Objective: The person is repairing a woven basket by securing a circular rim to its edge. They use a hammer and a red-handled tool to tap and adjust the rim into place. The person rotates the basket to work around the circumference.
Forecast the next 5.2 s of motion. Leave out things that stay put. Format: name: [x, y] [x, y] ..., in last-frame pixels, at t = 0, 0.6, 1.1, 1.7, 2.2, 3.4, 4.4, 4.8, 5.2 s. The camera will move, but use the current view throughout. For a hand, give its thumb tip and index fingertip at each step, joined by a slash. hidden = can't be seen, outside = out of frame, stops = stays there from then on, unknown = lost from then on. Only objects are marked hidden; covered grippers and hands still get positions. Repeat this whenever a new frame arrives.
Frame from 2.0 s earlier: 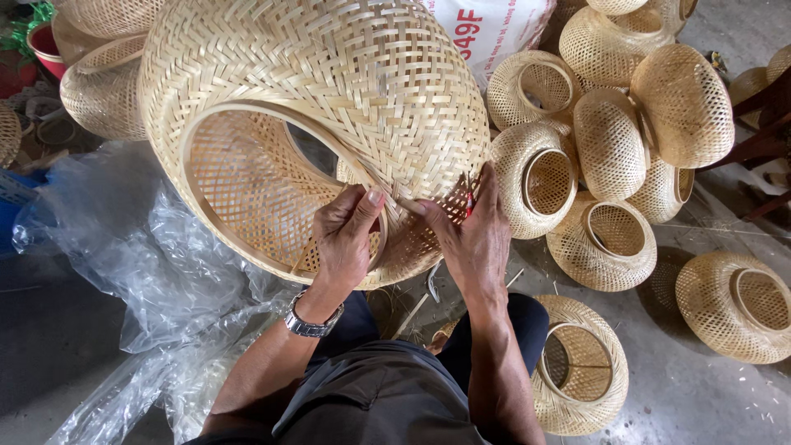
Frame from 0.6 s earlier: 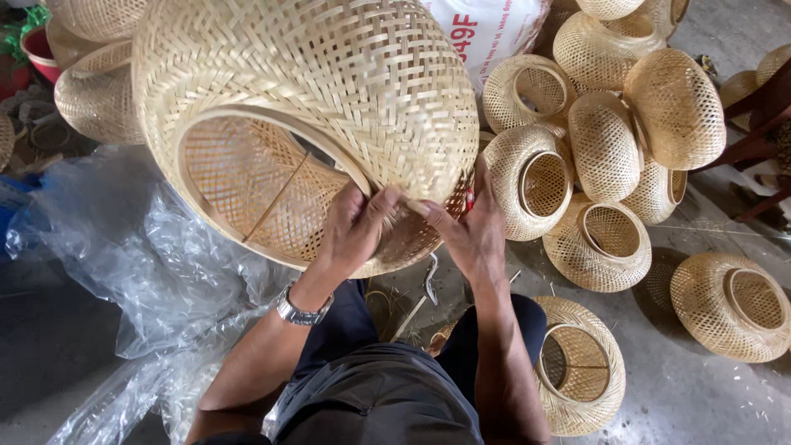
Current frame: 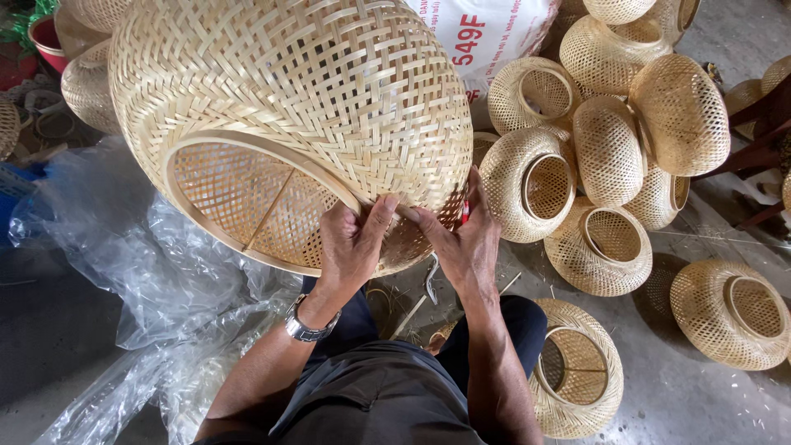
large woven bamboo basket: [292, 124] [285, 132] [283, 131] [285, 129] [297, 130] [353, 140] [354, 140] [353, 140] [335, 138]
knife with red band and long dark handle: [466, 213] [468, 212] [468, 207] [472, 207] [473, 204] [559, 220] [645, 153] [557, 266] [504, 250]
left hand: [390, 199]/[390, 218] [394, 202]/[399, 213] [393, 197]/[398, 211] [393, 201]/[393, 219] [399, 211]/[395, 226] [425, 218]/[407, 234] [422, 223]/[406, 239] [424, 231]/[414, 237] [397, 205]/[392, 211]
right hand: [413, 209]/[450, 169] [414, 210]/[450, 171] [410, 208]/[455, 159] [417, 207]/[452, 166] [416, 199]/[456, 160] [468, 223]/[462, 162] [594, 153]/[604, 107] [507, 223]/[512, 189] [468, 234]/[506, 190]

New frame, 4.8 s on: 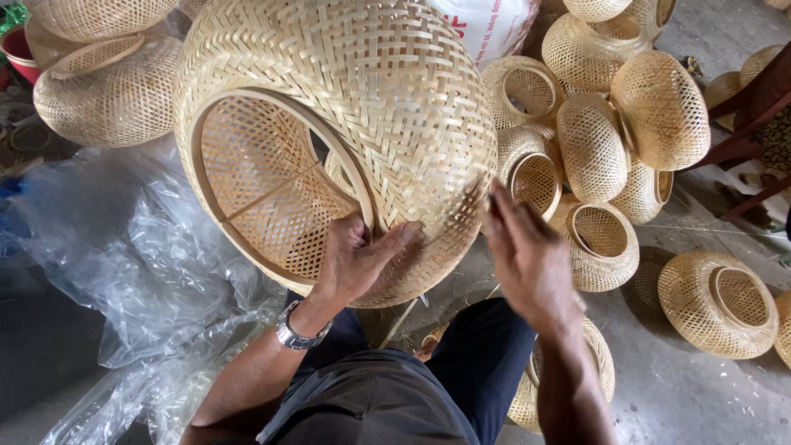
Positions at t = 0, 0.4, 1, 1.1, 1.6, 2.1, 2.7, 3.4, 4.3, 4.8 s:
large woven bamboo basket: [336, 142] [318, 141] [336, 137] [343, 142] [346, 143] [347, 144] [341, 140] [332, 147] [286, 132] [282, 134]
knife with red band and long dark handle: [544, 260] [491, 246] [488, 230] [494, 233] [533, 249] [537, 244] [490, 266] hidden [443, 263] [442, 262]
left hand: [411, 230]/[402, 237] [383, 205]/[379, 211] [386, 201]/[354, 148] [394, 210]/[373, 159] [403, 216]/[389, 175] [400, 219]/[390, 187] [401, 208]/[387, 177] [358, 102]/[368, 101] [360, 151]/[348, 131] [360, 156]/[345, 131]
right hand: [493, 219]/[497, 185] [455, 232]/[491, 186] [474, 217]/[499, 175] [489, 212]/[505, 176] [448, 237]/[456, 181] [445, 236]/[442, 182] [411, 259]/[391, 241] [506, 194]/[513, 162] [428, 227]/[467, 179] [431, 223]/[460, 176]

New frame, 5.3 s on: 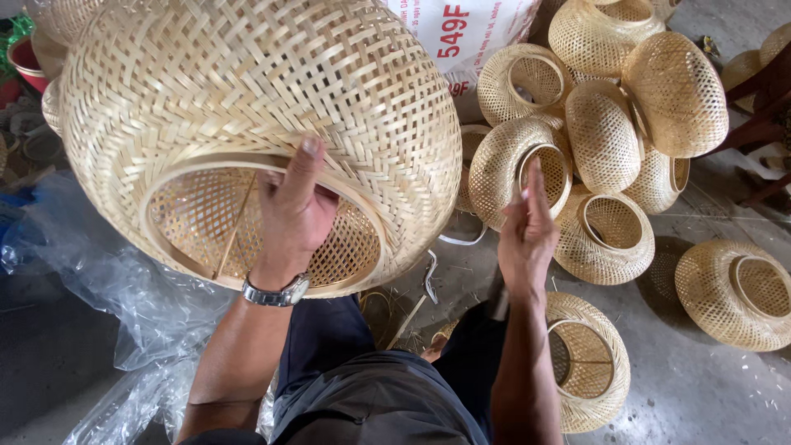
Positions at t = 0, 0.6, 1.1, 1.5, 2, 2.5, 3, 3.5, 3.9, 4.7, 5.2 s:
large woven bamboo basket: [262, 138] [291, 137] [290, 140] [292, 144] [298, 149] [303, 151] [293, 147] [291, 148] [289, 147] [291, 146] [299, 136]
knife with red band and long dark handle: [509, 253] [463, 263] [473, 250] [486, 227] [492, 230] [515, 254] [513, 255] [506, 257] [510, 254] [499, 248] [499, 223]
left hand: [312, 146]/[312, 136] [312, 136]/[318, 124] [319, 146]/[324, 139] [316, 150]/[324, 141] [316, 149]/[330, 147] [334, 161]/[342, 164] [344, 153]/[344, 171] [344, 153]/[350, 169] [340, 149]/[351, 147] [334, 150]/[340, 147] [293, 71]/[313, 73]
right hand: [512, 199]/[534, 168] [425, 235]/[450, 182] [432, 220]/[450, 191] [428, 214]/[442, 201] [445, 217]/[442, 203] [450, 236]/[466, 186] [433, 239]/[444, 179] [424, 240]/[435, 174] [440, 221]/[413, 188] [432, 225]/[443, 171] [481, 208]/[492, 165]

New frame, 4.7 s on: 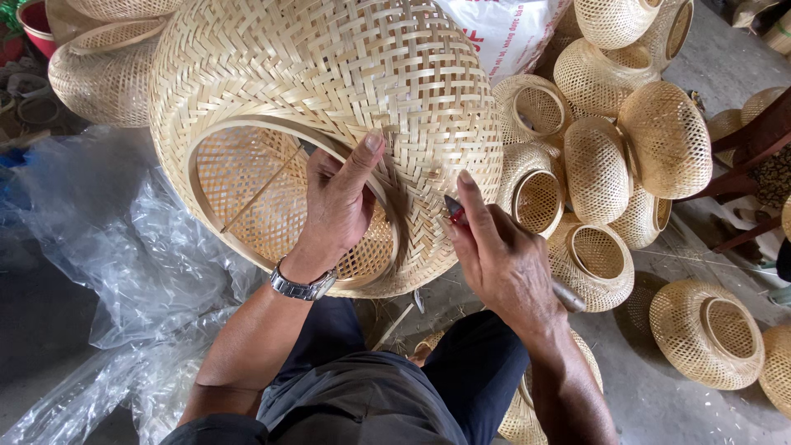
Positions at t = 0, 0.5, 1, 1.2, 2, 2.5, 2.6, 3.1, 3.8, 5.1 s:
large woven bamboo basket: [326, 138] [333, 130] [342, 126] [333, 125] [297, 128] [344, 139] [352, 142] [311, 127] [322, 139] [328, 143]
knife with red band and long dark handle: [514, 256] [513, 233] [519, 281] [515, 280] [485, 250] [509, 253] [509, 256] [528, 272] [541, 255] [539, 254]
left hand: [367, 146]/[371, 144] [337, 68]/[354, 72] [288, 43]/[312, 37] [259, 28]/[280, 20] [350, 103]/[357, 127] [317, 103]/[361, 106] [328, 88]/[343, 91] [373, 76]/[379, 62] [380, 75]/[388, 67] [374, 75]/[381, 71]
right hand: [450, 228]/[468, 178] [496, 218]/[511, 178] [509, 262]/[524, 231] [501, 267]/[518, 237] [473, 216]/[486, 191] [469, 242]/[508, 174] [466, 244]/[506, 179] [477, 247]/[487, 209] [456, 245]/[463, 185] [455, 246]/[456, 192]

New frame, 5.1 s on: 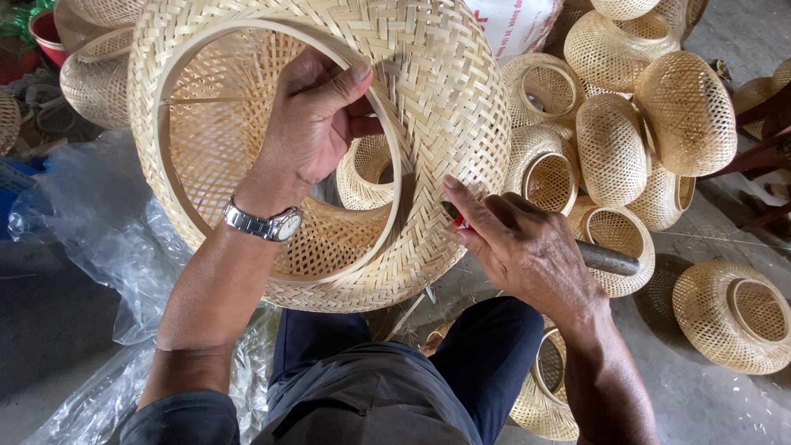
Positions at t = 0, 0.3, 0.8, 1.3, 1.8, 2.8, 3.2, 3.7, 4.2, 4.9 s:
large woven bamboo basket: [319, 140] [316, 140] [301, 147] [288, 135] [263, 143] [265, 145] [259, 145] [260, 146] [262, 145] [256, 149]
knife with red band and long dark handle: [540, 240] [540, 239] [505, 253] [471, 252] [452, 244] [449, 239] [450, 236] [479, 245] [453, 239] [473, 244]
left hand: [359, 67]/[367, 63] [356, 68]/[365, 62] [342, 88]/[350, 76] [329, 117]/[327, 97] [331, 134]/[320, 101] [336, 144]/[323, 110] [337, 145]/[325, 113] [336, 144]/[324, 115] [338, 142]/[327, 120] [338, 141]/[324, 106]
right hand: [454, 235]/[451, 180] [449, 239]/[443, 183] [431, 238]/[411, 216] [451, 235]/[455, 206] [426, 225]/[453, 175] [420, 220]/[444, 169] [423, 217]/[428, 182] [478, 192]/[480, 167] [433, 224]/[453, 182] [458, 206]/[469, 173]

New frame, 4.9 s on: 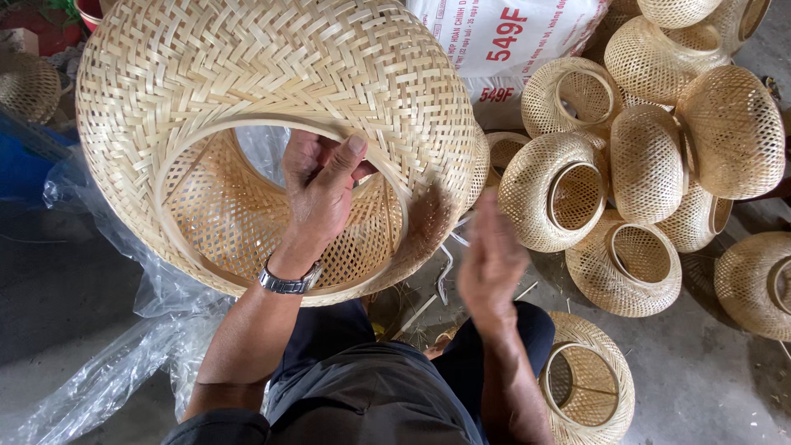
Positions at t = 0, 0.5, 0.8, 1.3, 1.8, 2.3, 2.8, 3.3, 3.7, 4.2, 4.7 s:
large woven bamboo basket: [276, 143] [362, 159] [374, 163] [406, 91] [337, 91] [316, 135] [311, 122] [323, 133] [339, 140] [350, 119] [345, 122]
knife with red band and long dark handle: [484, 260] [567, 188] [566, 242] [498, 247] [460, 269] [467, 278] [485, 229] [491, 237] [497, 259] [487, 284] [489, 262]
left hand: [357, 143]/[348, 107] [413, 194]/[415, 190] [392, 109]/[419, 115] [477, 49]/[458, 49] [442, 71]/[430, 58] [366, 72]/[356, 69] [389, 129]/[379, 121] [235, 99]/[300, 89] [226, 76]/[276, 68] [321, 46]/[325, 48] [337, 42]/[345, 27]
right hand: [474, 219]/[489, 187] [538, 177]/[557, 130] [536, 193]/[543, 186] [487, 216]/[486, 206] [456, 220]/[443, 222] [467, 224]/[462, 210] [445, 205]/[496, 152] [440, 233]/[499, 158] [452, 247]/[514, 180] [472, 241]/[505, 207] [480, 244]/[506, 209]

